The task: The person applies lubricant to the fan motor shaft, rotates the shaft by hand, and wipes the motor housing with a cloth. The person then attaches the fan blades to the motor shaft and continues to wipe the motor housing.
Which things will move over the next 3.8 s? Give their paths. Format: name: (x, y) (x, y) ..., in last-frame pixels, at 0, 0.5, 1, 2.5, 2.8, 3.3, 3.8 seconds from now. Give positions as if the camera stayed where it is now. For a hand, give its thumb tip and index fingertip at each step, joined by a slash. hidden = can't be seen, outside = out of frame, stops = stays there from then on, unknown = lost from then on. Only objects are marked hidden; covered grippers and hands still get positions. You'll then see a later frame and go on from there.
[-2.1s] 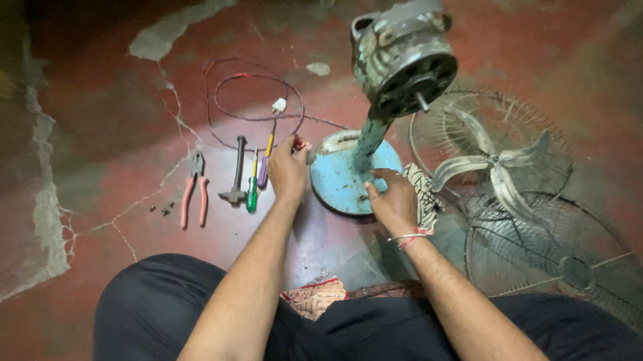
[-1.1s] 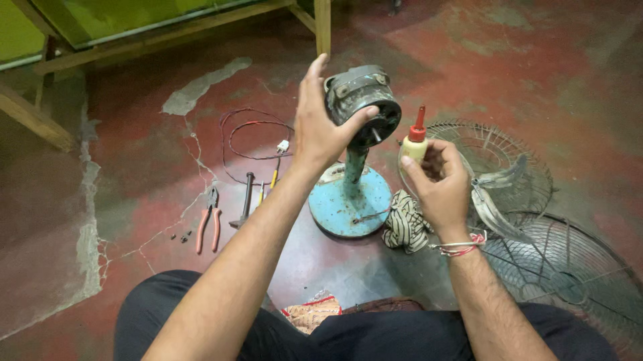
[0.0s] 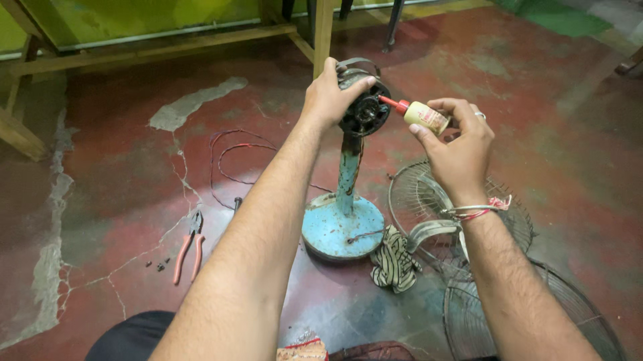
small oil bottle with red nozzle: (422, 115) (401, 74) (388, 69) (380, 68) (388, 64) (386, 70) (406, 75)
fan motor on blue stand: (354, 145) (351, 128) (348, 128) stops
left hand: (373, 82)/(340, 72) (367, 66)/(339, 60) (361, 63)/(335, 60) (357, 62)/(330, 59) stops
right hand: (414, 126)/(431, 107) (395, 83)/(412, 60) (384, 78)/(395, 53) (375, 78)/(385, 55) (385, 69)/(397, 50) (379, 77)/(392, 56) (407, 76)/(421, 66)

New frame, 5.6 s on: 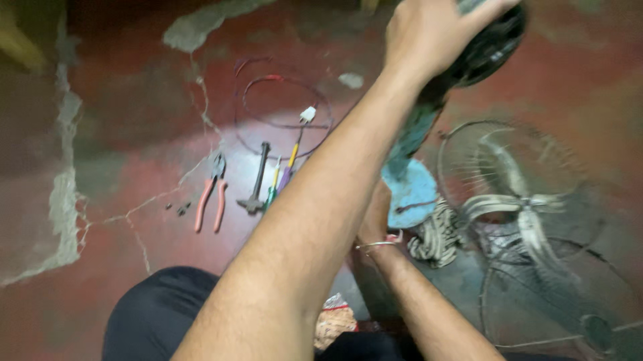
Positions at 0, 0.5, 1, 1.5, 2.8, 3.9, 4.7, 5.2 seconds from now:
fan motor on blue stand: (432, 100) (472, 142) (478, 172) (488, 178) (492, 170) (492, 174) (488, 179) (487, 178)
left hand: (501, 5)/outside (565, 61)/(495, 16) (533, 94)/(482, 27) (487, 133)/(455, 84) (499, 141)/(509, 154) (470, 109)/(457, 106) (460, 113)/(452, 104) (441, 110)/(441, 112)
right hand: (340, 182)/(348, 176) (538, 138)/(543, 143) (521, 149)/(534, 158) (536, 161)/(541, 177) (604, 162)/(637, 103) (563, 86)/(604, 24) (570, 48)/(565, 31) (576, 46)/(568, 31)

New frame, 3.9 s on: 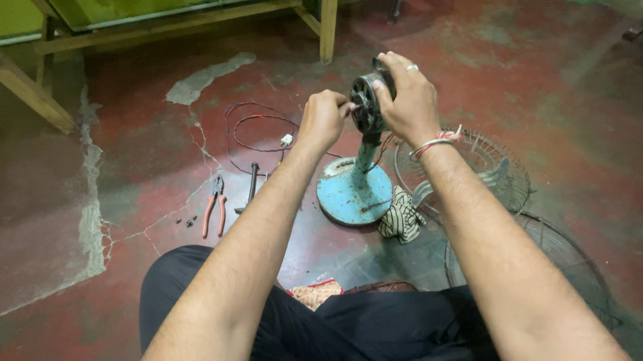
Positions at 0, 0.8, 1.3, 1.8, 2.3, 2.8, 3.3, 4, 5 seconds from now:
left hand: (354, 106)/(349, 106) (349, 109)/(345, 105) (341, 109)/(343, 111) (350, 100)/(349, 102) (355, 106)/(346, 117) (356, 113)/(344, 109) (358, 110)/(345, 113) (355, 109)/(350, 114) (358, 99)/(342, 114)
right hand: (377, 84)/(383, 56) (380, 68)/(378, 61) stops

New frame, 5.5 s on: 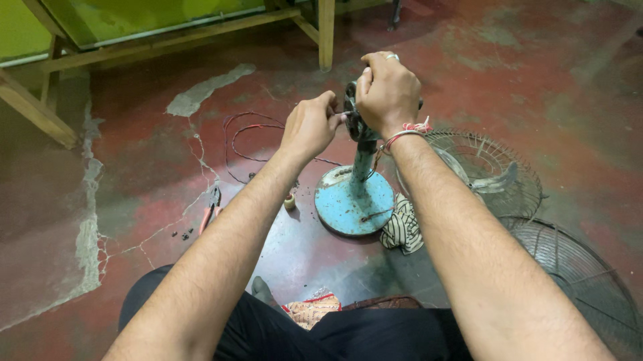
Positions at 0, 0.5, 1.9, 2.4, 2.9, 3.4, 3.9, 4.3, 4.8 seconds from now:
left hand: (345, 115)/(333, 111) (342, 109)/(334, 116) (345, 117)/(332, 113) (343, 105)/(333, 119) (339, 108)/(334, 124) (320, 118)/(328, 109) (343, 118)/(337, 112) (338, 100)/(335, 128) (344, 113)/(338, 113)

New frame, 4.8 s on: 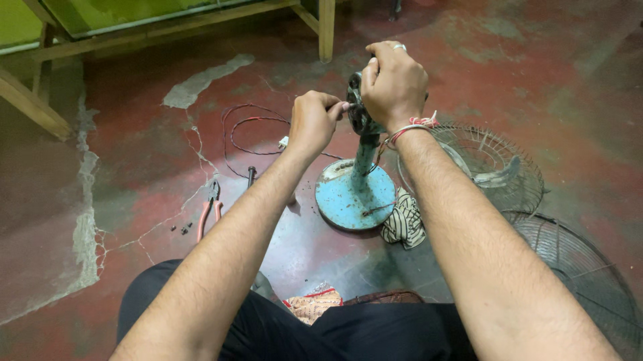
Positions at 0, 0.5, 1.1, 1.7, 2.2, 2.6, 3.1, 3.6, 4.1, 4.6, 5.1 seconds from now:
metal fan blades: (486, 178) (486, 178) (475, 165) (494, 155) (523, 110) (461, 125) (348, 93) (332, 100) (329, 98) (331, 100) (338, 97)
left hand: (347, 103)/(342, 104) (351, 120)/(350, 137) (435, 193)/(418, 178) (438, 171)/(429, 153) (511, 119)/(474, 71) (469, 139)/(442, 115) (370, 105)/(345, 90) (343, 108)/(326, 89) (336, 108)/(323, 84) (339, 114)/(323, 87) (332, 120)/(330, 84)
right hand: (374, 61)/(371, 50) (419, 94)/(445, 62) (461, 197)/(485, 184) (481, 188)/(495, 177) (504, 145)/(503, 145) (452, 167)/(447, 168) (412, 117)/(421, 105) (380, 79)/(393, 52) (374, 76)/(386, 54) stops

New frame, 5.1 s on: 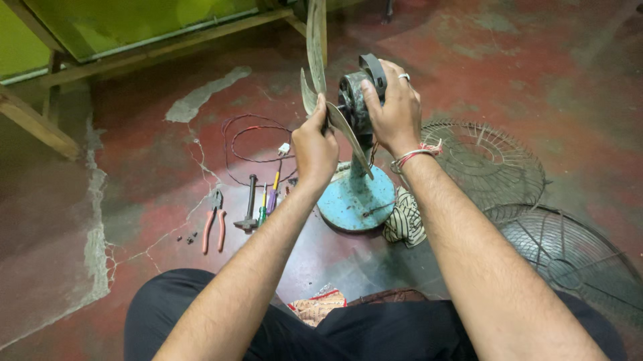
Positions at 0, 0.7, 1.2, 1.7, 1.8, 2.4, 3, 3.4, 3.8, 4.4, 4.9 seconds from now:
left hand: (326, 128)/(322, 94) (311, 180)/(291, 134) (300, 103)/(311, 111) (312, 104)/(320, 109) (319, 104)/(323, 110) (304, 165)/(284, 118) (313, 101)/(313, 101) (318, 100)/(326, 112) (323, 99)/(326, 105) (312, 160)/(297, 142) (307, 105)/(313, 115)

